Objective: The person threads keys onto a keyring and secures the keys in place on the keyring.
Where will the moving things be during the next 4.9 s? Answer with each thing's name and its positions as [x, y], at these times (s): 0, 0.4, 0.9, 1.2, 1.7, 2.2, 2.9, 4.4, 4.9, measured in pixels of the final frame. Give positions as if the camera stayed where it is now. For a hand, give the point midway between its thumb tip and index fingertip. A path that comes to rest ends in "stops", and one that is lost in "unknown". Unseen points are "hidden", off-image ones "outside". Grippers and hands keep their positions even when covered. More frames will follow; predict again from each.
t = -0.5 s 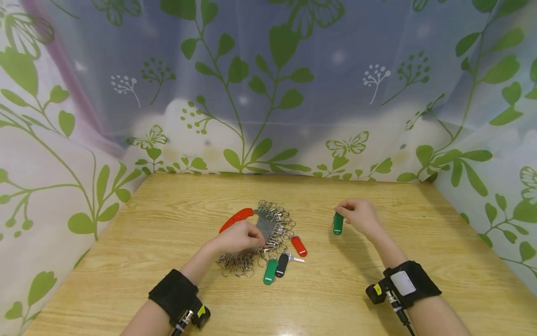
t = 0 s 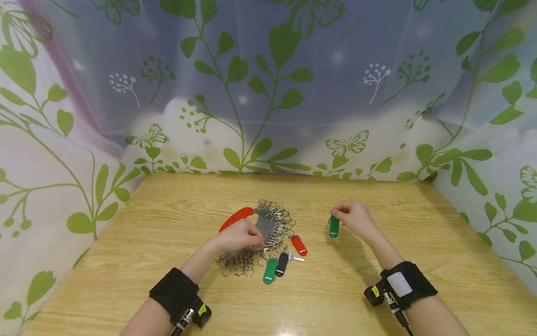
key with green tag: [334, 226] [319, 234] [288, 250] [282, 251] [280, 252] [281, 252] [278, 252] [285, 251] [280, 249]
right hand: [328, 210] [309, 218] [275, 235] [270, 236] [270, 238] [270, 239] [268, 239] [273, 236] [272, 234]

